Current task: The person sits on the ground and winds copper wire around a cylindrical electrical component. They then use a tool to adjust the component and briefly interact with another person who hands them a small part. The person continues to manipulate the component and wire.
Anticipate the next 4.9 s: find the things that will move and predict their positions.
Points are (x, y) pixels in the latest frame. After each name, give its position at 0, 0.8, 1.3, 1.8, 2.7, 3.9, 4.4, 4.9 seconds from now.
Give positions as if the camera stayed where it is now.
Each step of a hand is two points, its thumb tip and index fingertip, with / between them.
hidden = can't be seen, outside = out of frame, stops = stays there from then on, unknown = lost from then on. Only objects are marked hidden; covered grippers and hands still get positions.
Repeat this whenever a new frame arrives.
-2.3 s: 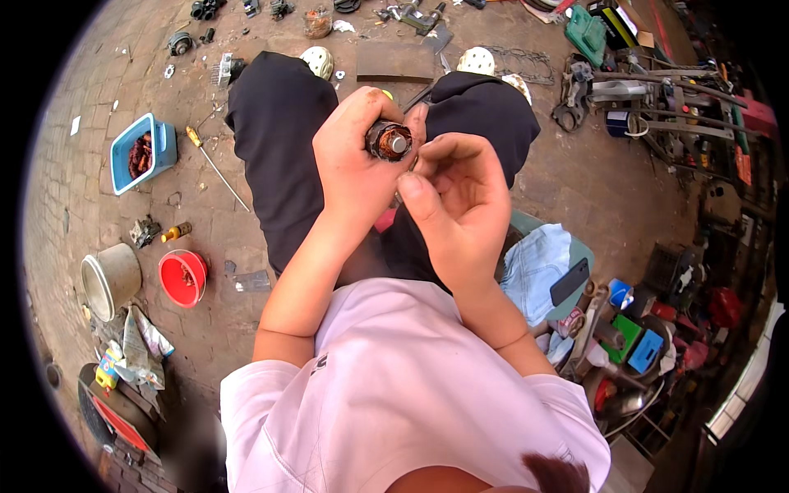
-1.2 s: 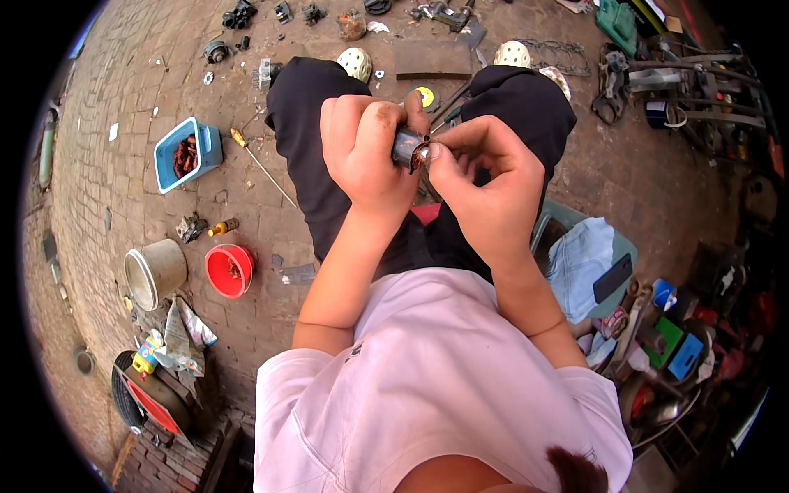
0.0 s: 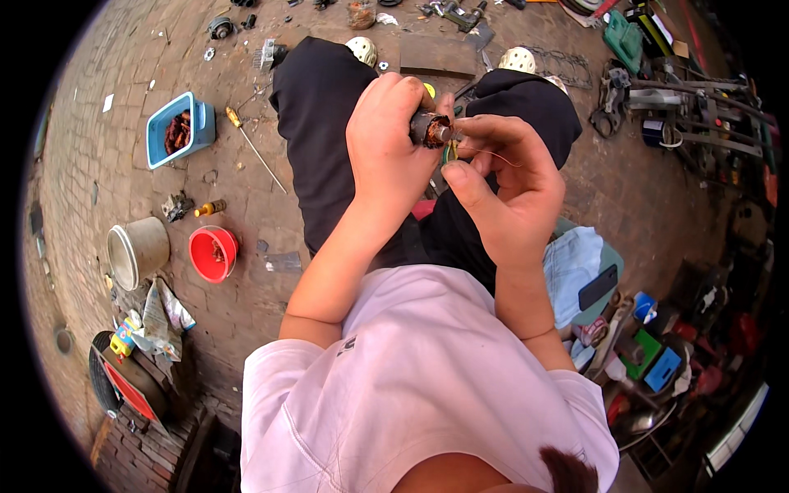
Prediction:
cylindrical motor armature: (430, 129) (408, 148) (384, 146) (388, 145) (386, 139) (420, 197) (417, 171) (411, 152)
copper wire strands: (483, 152) (486, 145) (480, 152) (487, 158) (490, 154) (452, 196) (494, 167) (463, 143)
left hand: (447, 106)/(422, 111) (478, 174)/(463, 153) (448, 149)/(461, 145) (453, 150)/(462, 150) (447, 142)/(463, 145) (458, 195)/(461, 165) (428, 165)/(439, 139) (385, 153)/(408, 118)
right hand: (447, 168)/(464, 129) (530, 158)/(538, 149) (511, 174)/(524, 162) (564, 163)/(542, 151) (579, 171)/(545, 149) (463, 206)/(472, 179) (566, 168)/(567, 161) (502, 169)/(520, 117)

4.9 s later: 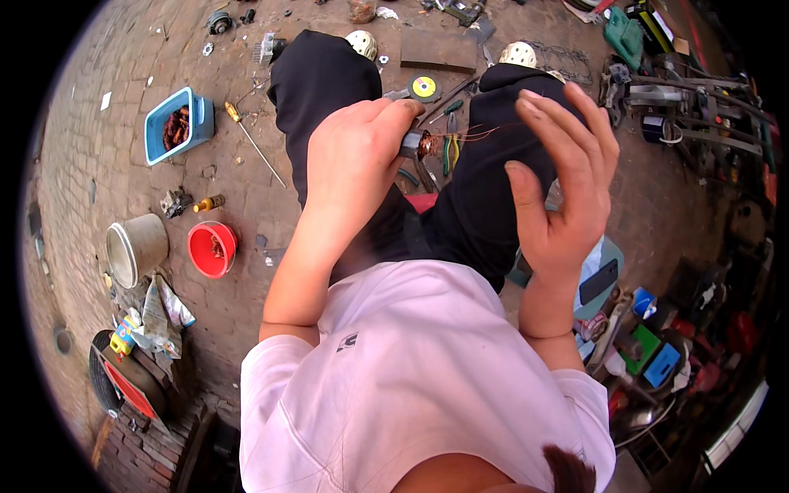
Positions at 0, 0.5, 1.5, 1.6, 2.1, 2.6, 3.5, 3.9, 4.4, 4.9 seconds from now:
cylindrical motor armature: (415, 144) (426, 151) (411, 149) (414, 153) (345, 151) (303, 163) (318, 147) (324, 152) (267, 155) (198, 183)
copper wire strands: (469, 136) (443, 169) (473, 138) (475, 140) (466, 132) (473, 113) (364, 140) (381, 142) (423, 89) (388, 91)
left hand: (389, 145)/(413, 110) (404, 154)/(430, 119) (423, 167)/(420, 142) (423, 171)/(423, 144) (355, 170)/(356, 145) (314, 187)/(315, 164) (323, 163)/(319, 139) (337, 171)/(330, 147) (285, 171)/(268, 162) (217, 194)/(208, 188)
right hand: (510, 160)/(528, 109) (462, 177)/(464, 184) (602, 114)/(617, 92) (496, 149)/(524, 99) (557, 133)/(562, 133) (676, 114)/(666, 109) (362, 152)/(356, 99) (411, 128)/(428, 156) (655, 60)/(650, 86) (696, 103)/(687, 103)

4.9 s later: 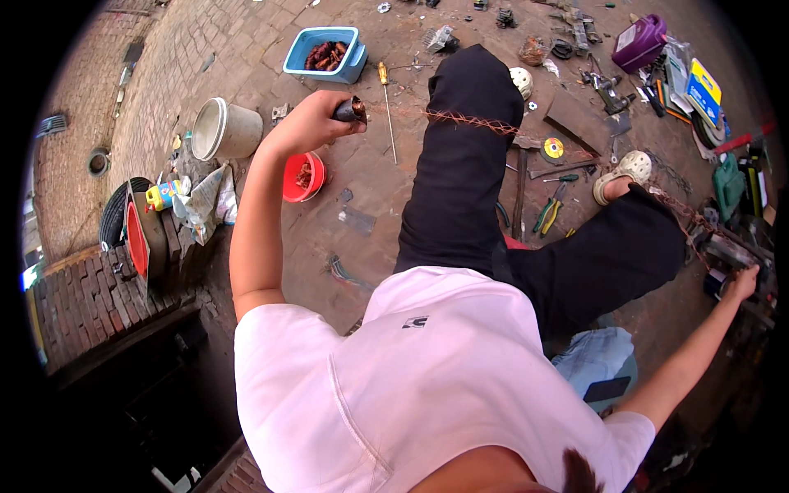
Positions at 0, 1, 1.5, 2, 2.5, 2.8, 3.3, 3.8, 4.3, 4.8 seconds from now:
cylindrical motor armature: (349, 110) (384, 117) (332, 113) (362, 119) (428, 94) (364, 29) (425, 67) (533, 161) (506, 152) (387, 113)
copper wire strands: (518, 133) (537, 106) (522, 88) (482, 162) (515, 120) (570, 76) (570, 73) (558, 166) (583, 168) (466, 111)
left hand: (361, 130)/(353, 120) (393, 140)/(390, 127) (350, 127)/(342, 122) (376, 132)/(366, 121) (424, 107)/(439, 83) (377, 40)/(370, 30) (455, 96)/(446, 87) (536, 153)/(553, 176) (527, 162)/(515, 173) (412, 122)/(395, 122)
right hand: (757, 268)/(750, 266) (659, 120)/(655, 142) (753, 168)/(748, 164) (604, 89)/(597, 71) (576, 146)/(580, 147) (714, 159)/(711, 162) (696, 115)/(697, 103) (565, 151)/(555, 158) (616, 163)/(601, 167) (755, 211)/(750, 203)

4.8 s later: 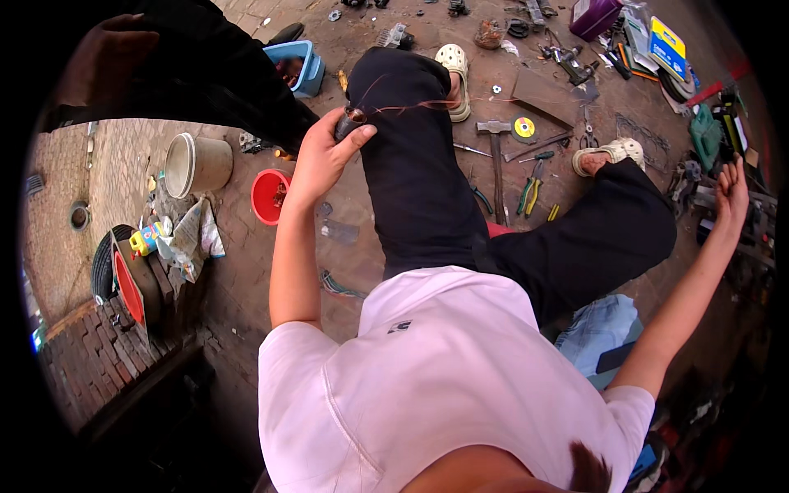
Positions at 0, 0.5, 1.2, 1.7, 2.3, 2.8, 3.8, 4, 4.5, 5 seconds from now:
cylindrical motor armature: (350, 122) (377, 124) (424, 91) hidden hidden hidden hidden hidden hidden hidden
copper wire strands: (432, 106) (423, 120) (577, 138) (570, 139) hidden outside (672, 2) (657, 41) (573, 31) (528, 29)
left hand: (376, 128)/(360, 129) (403, 141)/(381, 133) (398, 116)/(427, 120) (493, 58)/(497, 3) unknown
right hand: (738, 159)/(732, 152) (684, 100)/(690, 95) (636, 81)/(621, 99) (723, 133)/(713, 137) (689, 104)/(670, 115) (632, 72)/(615, 74) (668, 131)/(648, 94) (663, 123)/(642, 89) (642, 134)/(617, 107) (637, 90)/(605, 68)

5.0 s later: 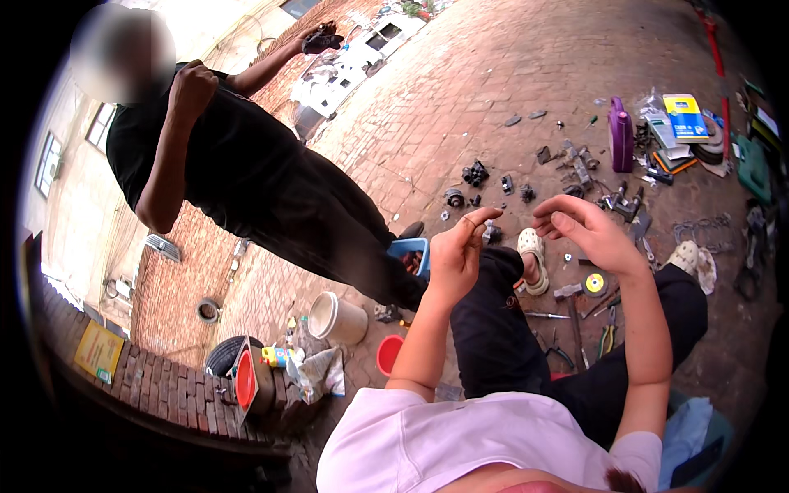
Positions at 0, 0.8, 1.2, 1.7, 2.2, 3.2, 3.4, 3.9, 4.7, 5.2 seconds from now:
copper wire strands: (475, 224) (526, 296) (549, 265) (395, 200) (486, 269) (458, 259) (456, 277) (490, 259) (530, 284) (538, 303)
left hand: (484, 228)/(496, 214) (584, 351)/(596, 345) (540, 281)/(552, 243) (421, 215)/(435, 197) (547, 301)/(557, 295) (582, 366)/(588, 364) (578, 356)/(588, 356) (584, 359)/(585, 358) (530, 266)/(533, 244) (520, 313)/(529, 302)
right hand: (552, 218)/(540, 216) (512, 266)/(517, 249) (566, 252)/(554, 255) (619, 309)/(647, 231) unknown

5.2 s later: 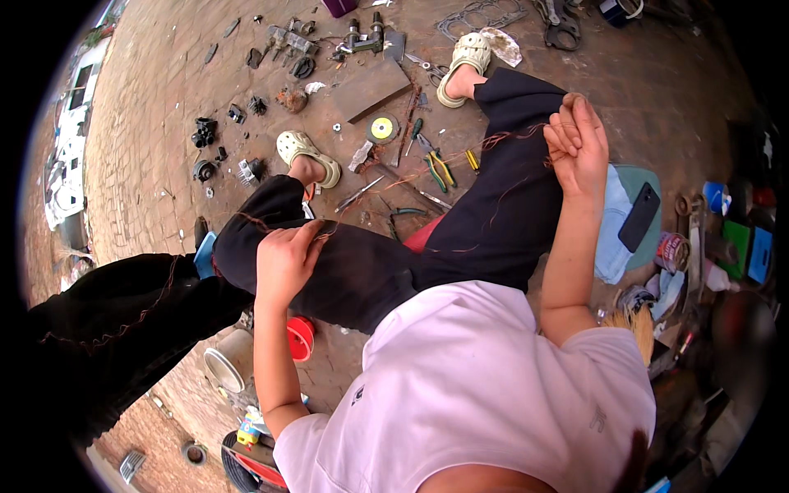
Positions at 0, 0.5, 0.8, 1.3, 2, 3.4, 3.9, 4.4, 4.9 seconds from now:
cylindrical motor armature: hidden hidden hidden hidden hidden hidden hidden (104, 266) (191, 227)
copper wire strands: (320, 232) (273, 242) (246, 220) (363, 204) (427, 201) (227, 226) (315, 243) (322, 269) (394, 128)
left hand: (321, 243)/(319, 225) (251, 245)/(265, 241) (397, 220)/(411, 220) (365, 261)/(361, 224) (58, 249)/(70, 190) (175, 254)/(184, 237) (326, 240)/(332, 232) (109, 279)/(113, 223) (197, 208)/(209, 195)
right hand: (580, 103)/(565, 105) (613, 84)/(601, 63) (352, 163)/(329, 168) (397, 132)/(385, 158) (466, 134)/(460, 146) (428, 116)/(417, 124) (201, 252)/(205, 255) (318, 186)/(322, 205) (426, 140)/(425, 131)

